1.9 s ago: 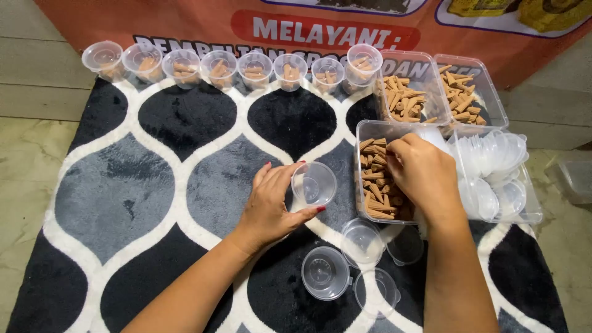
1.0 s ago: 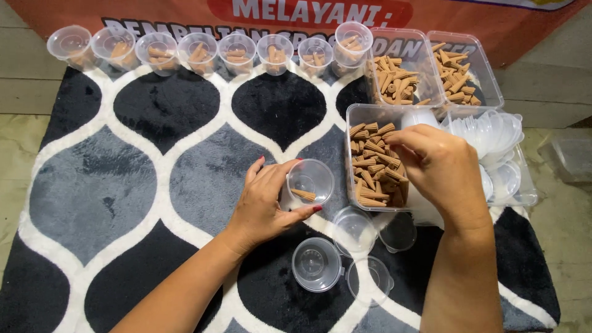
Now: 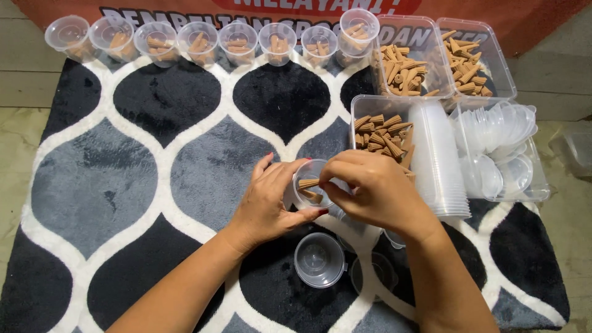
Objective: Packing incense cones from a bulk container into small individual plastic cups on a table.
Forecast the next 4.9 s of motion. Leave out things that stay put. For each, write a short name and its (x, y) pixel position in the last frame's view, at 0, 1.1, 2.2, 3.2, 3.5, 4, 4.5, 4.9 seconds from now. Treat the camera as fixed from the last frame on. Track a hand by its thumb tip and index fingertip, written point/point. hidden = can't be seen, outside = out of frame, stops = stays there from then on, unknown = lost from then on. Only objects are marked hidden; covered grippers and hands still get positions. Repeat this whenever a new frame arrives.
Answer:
right hand: (326, 184)/(323, 185) (414, 170)/(405, 167) (322, 183)/(324, 180) (426, 188)/(395, 181) (400, 179)/(395, 178) (316, 192)/(317, 190) (379, 165)/(376, 172) (380, 182)/(385, 189)

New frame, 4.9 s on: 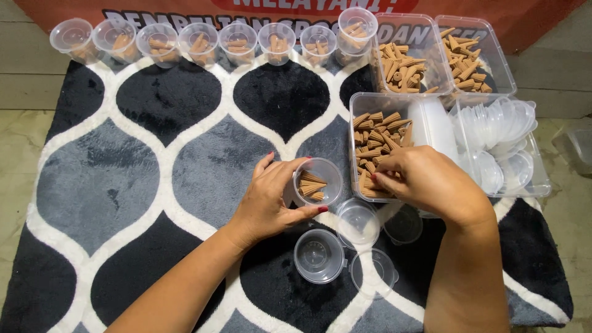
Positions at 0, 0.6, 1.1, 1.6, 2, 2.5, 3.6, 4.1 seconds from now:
right hand: (379, 178)/(384, 186) (379, 191)/(380, 192) (380, 189)/(386, 192) (383, 190)/(383, 191) (381, 195)/(388, 195) (380, 196)/(377, 197) (379, 197)/(378, 191) (344, 247)/(360, 217)

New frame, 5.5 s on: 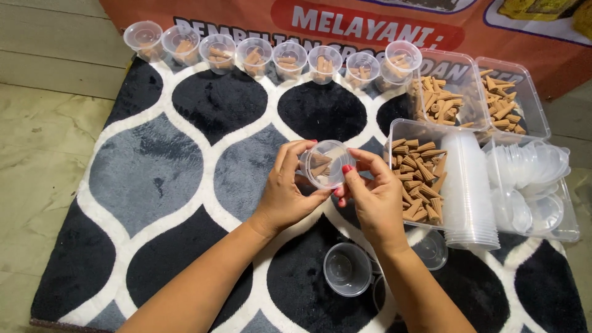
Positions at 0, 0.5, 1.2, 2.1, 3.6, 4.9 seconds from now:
small clear plastic cup: (324, 166) (320, 171) (325, 176) (324, 178) (324, 172) (340, 168)
round clear plastic lid: (330, 164) (320, 168) (325, 174) (324, 175) (324, 169) (340, 165)
left hand: (332, 189)/(314, 145) (318, 165)/(310, 147) (327, 169)/(320, 154) (314, 163)/(319, 156) (316, 171)/(318, 150) (297, 114)/(307, 112)
right hand: (346, 167)/(346, 149) (330, 172)/(340, 149) (327, 171)/(332, 158) (319, 180)/(333, 155) (325, 173)/(338, 173) (343, 164)/(344, 147)

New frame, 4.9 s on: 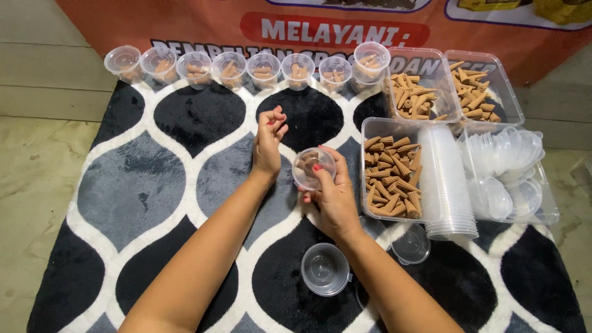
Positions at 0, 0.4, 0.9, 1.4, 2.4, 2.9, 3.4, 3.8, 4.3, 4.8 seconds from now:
small clear plastic cup: (314, 170) (314, 173) (314, 172) (318, 168) (303, 169) (306, 168) (299, 166) (302, 164) (299, 169) (300, 173)
round clear plastic lid: (314, 167) (313, 171) (313, 170) (318, 166) (304, 166) (307, 166) (299, 164) (303, 162) (299, 168) (301, 169)
left hand: (271, 122)/(282, 119) (284, 86)/(296, 98) (264, 97)/(264, 95) (261, 106)/(263, 99) (293, 179)/(285, 154) (295, 179)/(288, 155) (293, 178)/(285, 152) (290, 174)/(286, 148) (294, 185)/(291, 150) (290, 172)/(291, 150)
right hand: (315, 166)/(317, 150) (332, 160)/(321, 154) (332, 158)/(321, 152) (316, 165)/(323, 150) (307, 169)/(318, 156) (310, 165)/(315, 150) (304, 170)/(316, 159) (306, 167)/(317, 157) (302, 170)/(313, 155) (304, 172)/(315, 160)

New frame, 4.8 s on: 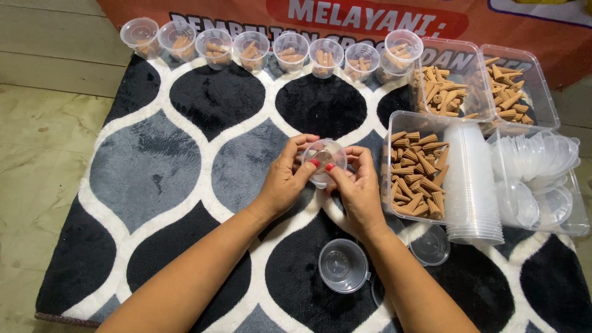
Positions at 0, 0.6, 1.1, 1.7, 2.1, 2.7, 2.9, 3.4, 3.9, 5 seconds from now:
left hand: (314, 162)/(316, 139) (322, 174)/(316, 143) (317, 165)/(321, 144) (316, 156)/(316, 140) (323, 172)/(323, 139) (317, 163)/(315, 139) (318, 170)/(318, 139) (315, 164)/(311, 145) (320, 176)/(309, 149) (324, 175)/(316, 141)

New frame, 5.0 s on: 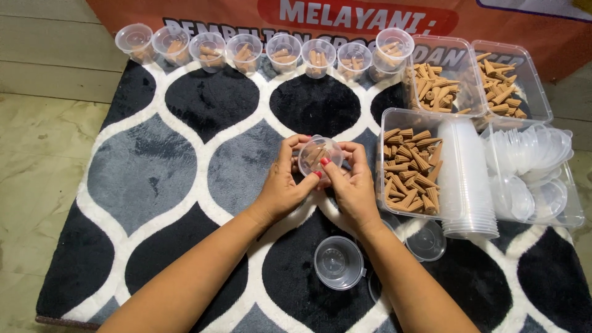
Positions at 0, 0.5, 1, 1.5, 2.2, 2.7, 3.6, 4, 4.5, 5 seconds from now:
left hand: (318, 174)/(309, 141) (317, 169)/(305, 144) (315, 174)/(309, 139) (315, 166)/(305, 138) (313, 171)/(316, 139) (318, 170)/(307, 147) (320, 174)/(311, 142) (321, 172)/(309, 135) (311, 157)/(310, 147) (329, 175)/(314, 145)
right hand: (324, 158)/(332, 147) (329, 155)/(339, 147) (322, 160)/(333, 141) (329, 155)/(340, 154) (323, 162)/(333, 158) (329, 158)/(340, 154) (331, 153)/(338, 150) (333, 153)/(335, 150) (304, 181)/(319, 143) (328, 154)/(328, 145)

